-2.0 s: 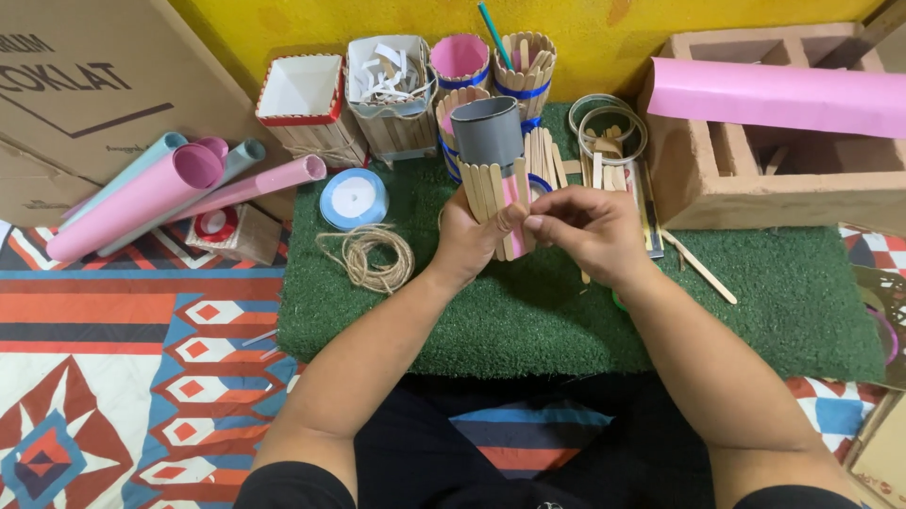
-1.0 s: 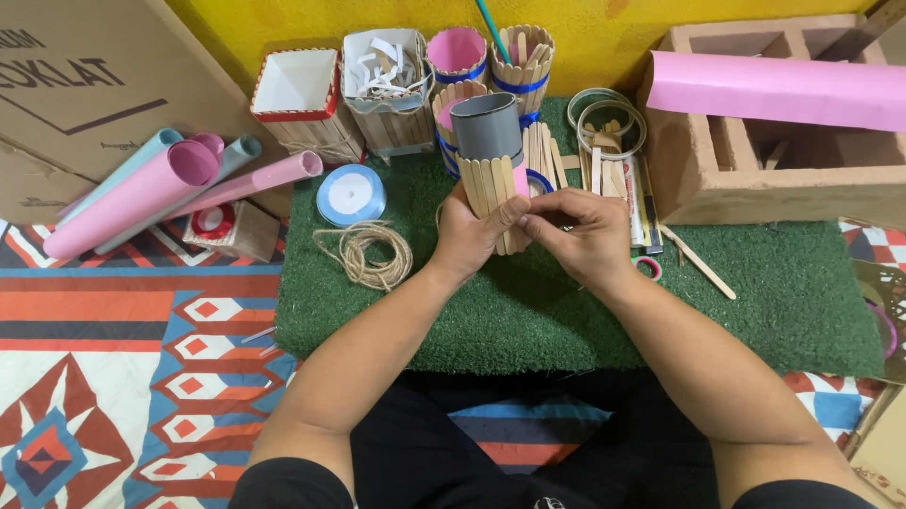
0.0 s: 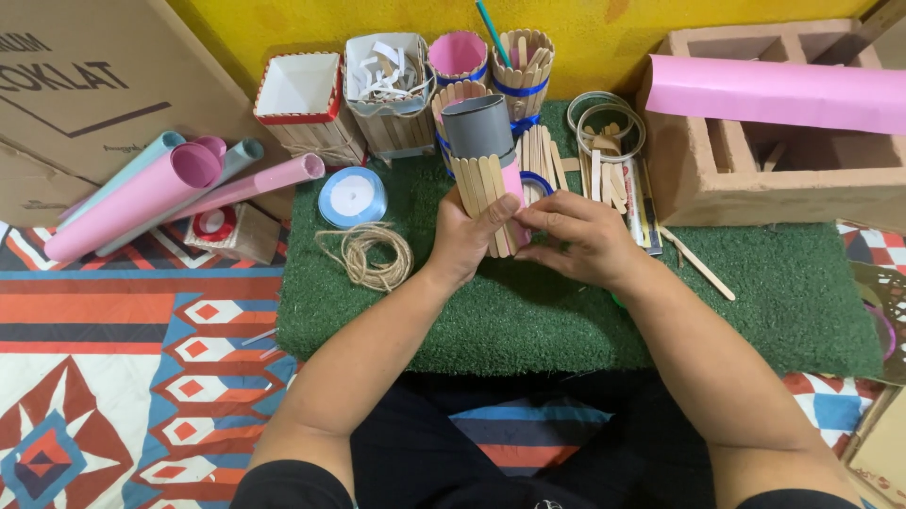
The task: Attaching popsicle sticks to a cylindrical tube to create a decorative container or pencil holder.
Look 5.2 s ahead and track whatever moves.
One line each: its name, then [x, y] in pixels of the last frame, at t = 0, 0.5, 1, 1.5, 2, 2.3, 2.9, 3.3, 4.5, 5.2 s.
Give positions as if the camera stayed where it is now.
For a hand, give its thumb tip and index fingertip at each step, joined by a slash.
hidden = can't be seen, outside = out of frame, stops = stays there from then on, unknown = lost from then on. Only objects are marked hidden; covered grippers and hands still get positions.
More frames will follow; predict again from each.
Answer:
grey tube wrapped in pink paper and popsicle sticks: [488, 174] [486, 174] [491, 177] [502, 185] [502, 185] [503, 185] [534, 202] [524, 195] [498, 182] [492, 181]
wooden popsicle stick: [504, 204] [503, 203] [505, 208] [518, 218] [517, 218] [518, 218] [547, 235] [534, 231] [505, 220] [501, 215]
left hand: [522, 194]/[505, 181] [528, 198]/[506, 185] [534, 202]/[510, 184] [539, 229]/[515, 196] [536, 226]/[516, 195] [552, 220]/[521, 195] [557, 247]/[528, 217] [550, 246]/[525, 209] [528, 212]/[517, 195] [525, 208]/[508, 195]
right hand: [518, 249]/[518, 216] [517, 252]/[516, 219] [516, 253]/[525, 213] [526, 215]/[528, 205] [526, 217]/[528, 206] [541, 211]/[556, 163] [511, 245]/[522, 198] [497, 265]/[515, 187] [493, 272]/[499, 179] [514, 276]/[501, 179]

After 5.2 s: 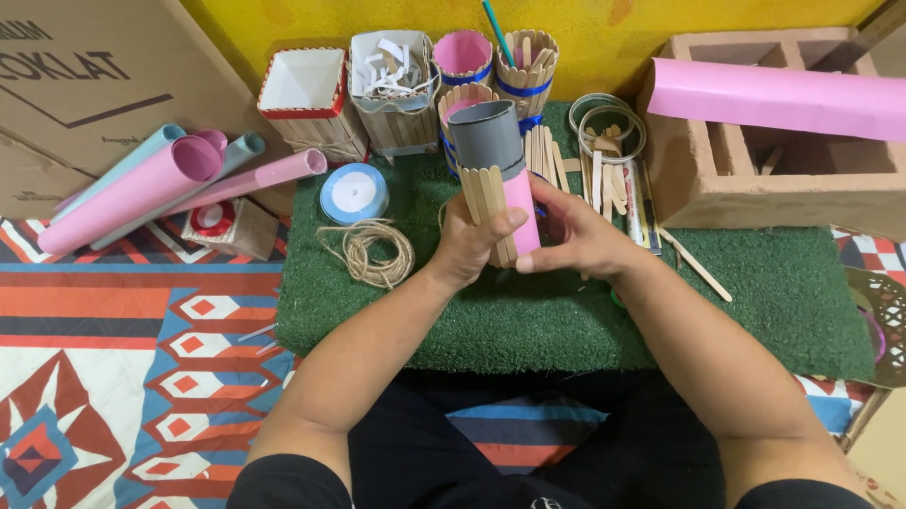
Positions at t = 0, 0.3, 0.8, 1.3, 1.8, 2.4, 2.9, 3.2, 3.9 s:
grey tube wrapped in pink paper and popsicle sticks: [495, 180] [494, 179] [496, 183] [473, 173] [456, 172] [451, 170] [482, 174] [499, 181] [508, 186]
wooden popsicle stick: [504, 213] [502, 213] [501, 217] [486, 206] [478, 202] [475, 200] [498, 208] [516, 217] [521, 222]
left hand: [528, 207]/[511, 193] [521, 205]/[511, 188] [522, 210]/[512, 191] [509, 193]/[496, 175] [500, 190]/[473, 170] [496, 188]/[468, 168] [517, 201]/[504, 172] [545, 212]/[518, 194] [541, 235]/[518, 201]
right hand: [517, 275]/[503, 178] [511, 267]/[498, 167] [506, 271]/[497, 177] [511, 245]/[529, 169] [509, 232]/[516, 229] [501, 235]/[512, 233] [495, 255]/[519, 168] [524, 232]/[535, 197] [528, 216]/[528, 202]

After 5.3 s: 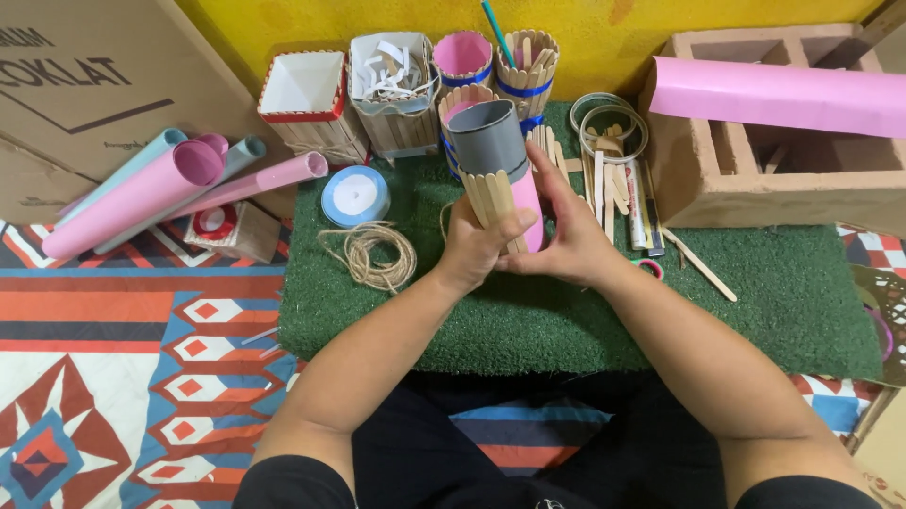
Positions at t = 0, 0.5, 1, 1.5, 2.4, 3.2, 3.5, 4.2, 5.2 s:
grey tube wrapped in pink paper and popsicle sticks: [495, 178] [486, 176] [490, 180] [486, 186] [520, 195] [476, 169] [484, 170] [488, 172] [491, 174]
wooden popsicle stick: [512, 213] [500, 215] [499, 221] [492, 227] [531, 231] [487, 211] [495, 210] [502, 207] hidden
wooden popsicle stick: hidden hidden hidden hidden hidden [569, 174] [565, 169] [530, 201] [516, 204]
left hand: [541, 208]/[518, 190] [514, 222]/[512, 165] [525, 222]/[512, 150] [521, 235]/[519, 162] [557, 239]/[531, 211] [523, 205]/[506, 169] [530, 206]/[517, 177] [520, 199]/[509, 177] [532, 196]/[511, 181]
right hand: [497, 265]/[529, 140] [497, 262]/[546, 137] [495, 261]/[511, 190] [497, 267]/[520, 188] [518, 236]/[586, 140] [581, 164]/[583, 162] [571, 176]/[577, 175] [534, 216]/[535, 206] [522, 215]/[524, 208]

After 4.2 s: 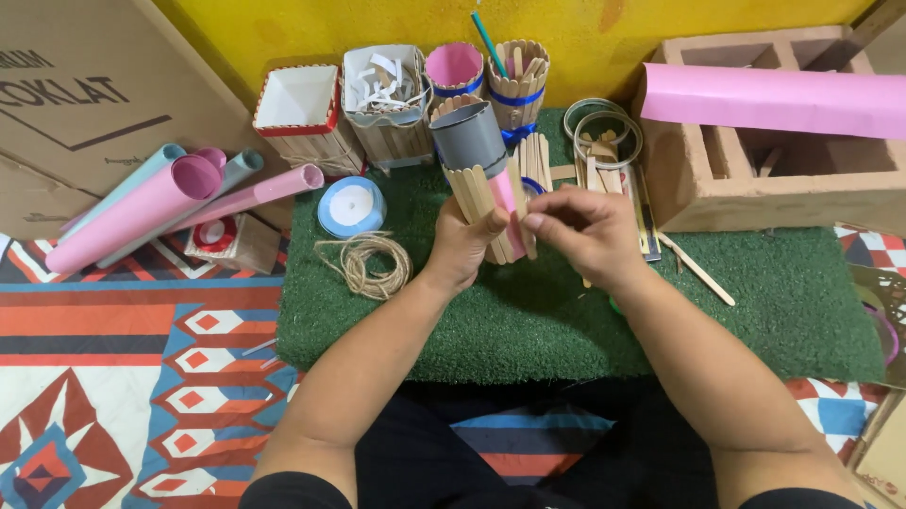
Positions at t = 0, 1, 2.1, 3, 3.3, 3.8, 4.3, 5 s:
wooden popsicle stick: [522, 208] [509, 210] [502, 213] [494, 215] [493, 213] stops
right hand: [527, 222]/[528, 212] [515, 222]/[517, 215] [516, 224]/[519, 222] [511, 243]/[515, 244] [516, 253]/[515, 250] [505, 258]/[512, 243] [502, 255]/[511, 243] [499, 269]/[511, 243]

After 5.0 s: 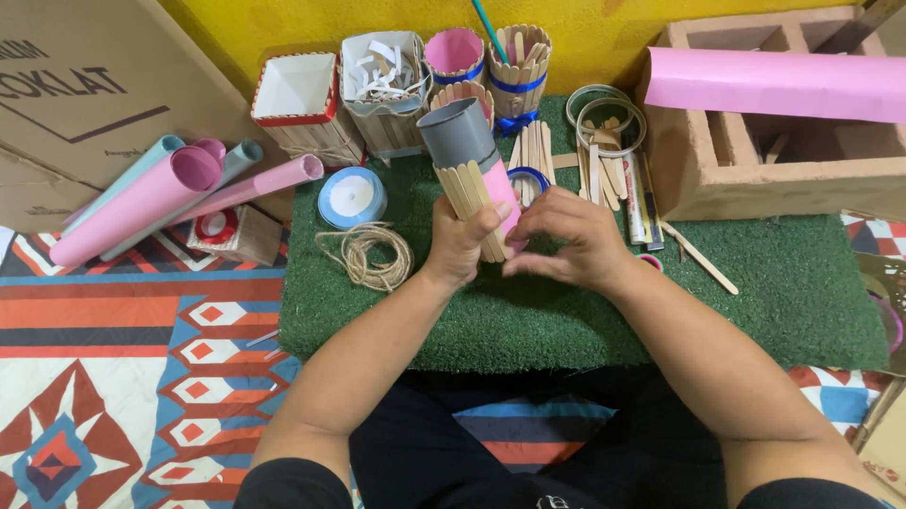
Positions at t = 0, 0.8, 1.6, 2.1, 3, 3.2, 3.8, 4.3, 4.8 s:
grey tube wrapped in pink paper and popsicle sticks: [470, 178] [486, 189] [471, 172] [480, 176] stops
wooden popsicle stick: [488, 208] [500, 230] [483, 210] [491, 212] hidden hidden hidden hidden hidden
wooden popsicle stick: hidden hidden [553, 156] [573, 154] [506, 204] [503, 204] [505, 205] [502, 205] [495, 206]
left hand: [509, 203]/[495, 179] [535, 244]/[512, 159] [510, 208]/[504, 166] [518, 206]/[514, 177] [527, 196]/[510, 187] [527, 195]/[507, 184] [523, 198]/[503, 182] [522, 196]/[502, 185] [510, 198]/[503, 188]
right hand: [501, 263]/[513, 236] [493, 264]/[509, 204] [557, 170]/[559, 165] [579, 162]/[579, 159] [519, 221]/[516, 211] [517, 218]/[516, 211] [515, 219]/[514, 209] [512, 217]/[515, 210] [507, 256]/[514, 220]

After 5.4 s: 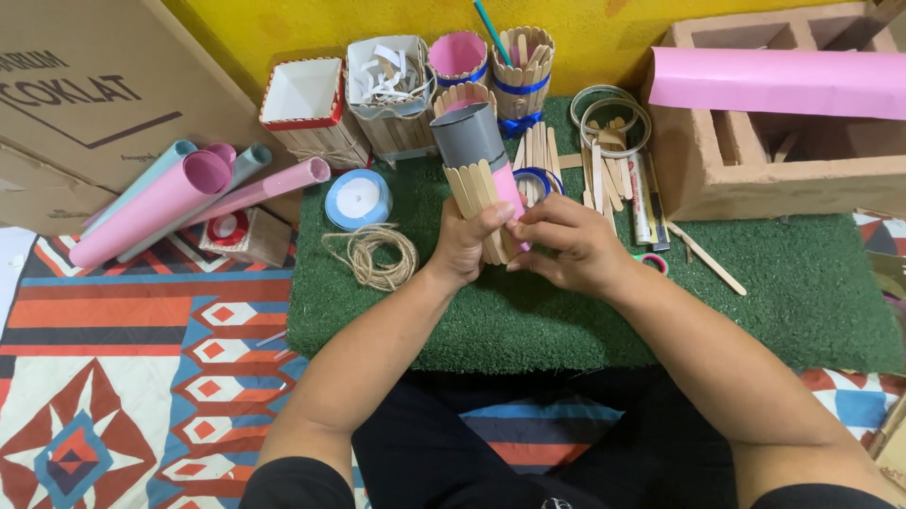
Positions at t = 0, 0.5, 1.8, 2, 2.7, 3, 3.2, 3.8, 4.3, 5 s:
grey tube wrapped in pink paper and popsicle sticks: [478, 180] [494, 191] [471, 177] [477, 176] stops
wooden popsicle stick: hidden hidden [556, 159] [556, 157] [559, 157] [518, 202] [514, 207] [510, 205] [510, 205] [500, 204]
left hand: [511, 198]/[507, 198] [517, 247]/[522, 176] [511, 210]/[505, 164] [515, 210]/[510, 164] [524, 211]/[513, 169] [532, 208]/[517, 178] [535, 205]/[517, 185] [538, 196]/[520, 188] [536, 196]/[518, 186] [516, 195]/[516, 188]
right hand: [507, 258]/[514, 237] [492, 272]/[531, 147] [558, 174]/[562, 170] [561, 178]/[562, 171] [554, 175]/[565, 145] [525, 216]/[523, 199] [523, 220]/[521, 204] [524, 217]/[521, 206] [519, 217]/[520, 207] [527, 250]/[512, 221]

